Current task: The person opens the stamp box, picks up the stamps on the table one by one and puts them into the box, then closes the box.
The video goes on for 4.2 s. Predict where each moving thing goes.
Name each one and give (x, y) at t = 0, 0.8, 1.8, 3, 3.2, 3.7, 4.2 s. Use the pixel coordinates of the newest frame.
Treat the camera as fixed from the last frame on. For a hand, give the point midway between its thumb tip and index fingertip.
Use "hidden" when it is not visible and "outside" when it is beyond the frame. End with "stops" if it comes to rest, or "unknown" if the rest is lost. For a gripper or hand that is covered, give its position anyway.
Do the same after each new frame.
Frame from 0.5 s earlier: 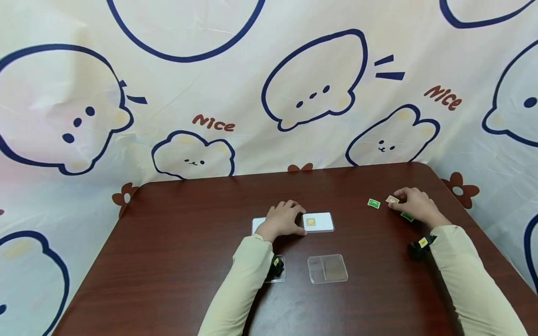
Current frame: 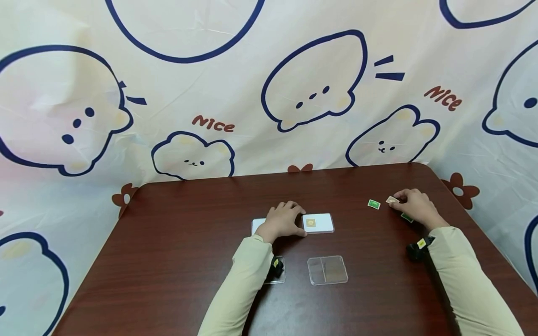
orange stamp: (392, 201) (388, 198) (354, 207) (326, 221) stops
right hand: (387, 200) (381, 199) (350, 207) (320, 222) (320, 222) (321, 221) (336, 211)

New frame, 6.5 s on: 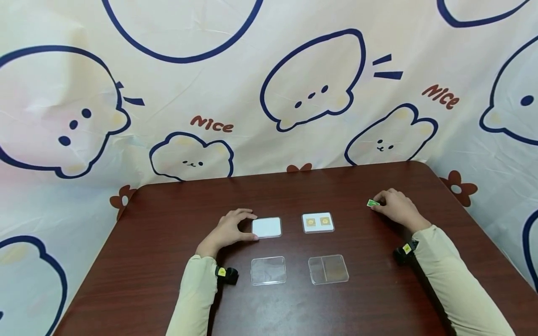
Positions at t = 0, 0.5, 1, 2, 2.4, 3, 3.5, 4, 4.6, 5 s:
green stamp: (372, 203) (364, 203) (341, 200) (295, 211) (283, 216) (270, 221) (262, 225) stops
right hand: (369, 204) (360, 204) (337, 202) (290, 212) (276, 218) (264, 224) (257, 225) (254, 227) (258, 224) (274, 219)

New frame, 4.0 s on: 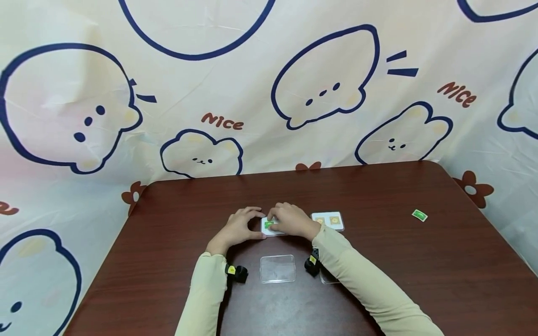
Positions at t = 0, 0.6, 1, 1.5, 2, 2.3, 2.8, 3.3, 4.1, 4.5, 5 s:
green stamp: (419, 216) (419, 216) (419, 216) (419, 216) (419, 216) (419, 215) (419, 215) (419, 215) (419, 215) (416, 214) (398, 209)
right hand: (263, 225) (267, 222) (284, 217) (317, 211) (358, 210) (382, 206) (402, 207) (415, 212) (414, 216) (411, 215) (392, 209)

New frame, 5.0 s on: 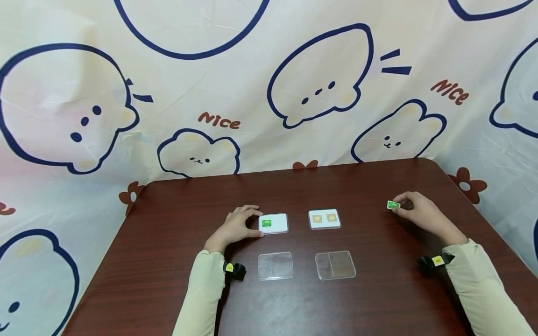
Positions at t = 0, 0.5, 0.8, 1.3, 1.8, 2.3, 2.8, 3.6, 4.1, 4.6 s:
green stamp: (393, 205) (372, 201) (357, 198) (318, 201) (291, 210) (281, 219) stops
right hand: (387, 206) (368, 201) (353, 199) (315, 203) (286, 211) (276, 220) (274, 222) (273, 224) (281, 252) (281, 265)

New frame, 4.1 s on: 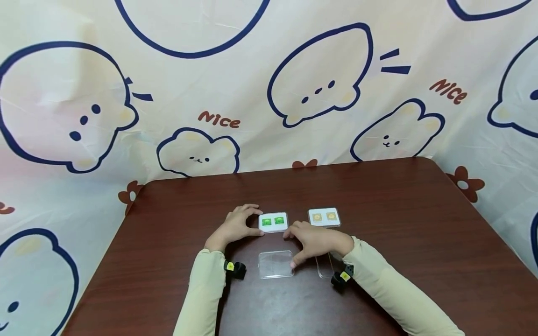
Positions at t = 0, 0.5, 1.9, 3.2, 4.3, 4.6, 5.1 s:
clear plastic lid: (276, 264) (277, 265) (277, 244) (273, 222) stops
left hand: (258, 222) (258, 222) (258, 222) (258, 222) (259, 221) (259, 218) (281, 209)
right hand: (281, 251) (281, 263) (282, 240) (277, 222) (275, 220) (283, 217) (309, 225)

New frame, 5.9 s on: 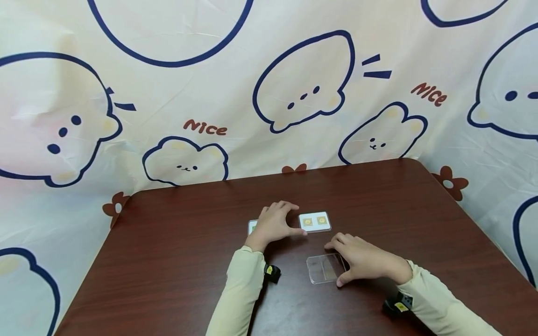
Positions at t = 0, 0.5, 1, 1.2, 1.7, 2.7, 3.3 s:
clear plastic lid: (326, 268) (326, 268) (326, 269) (327, 267) (324, 246) (314, 221) hidden
right hand: (324, 265) (328, 268) (329, 267) (329, 265) (327, 244) (316, 221) unknown

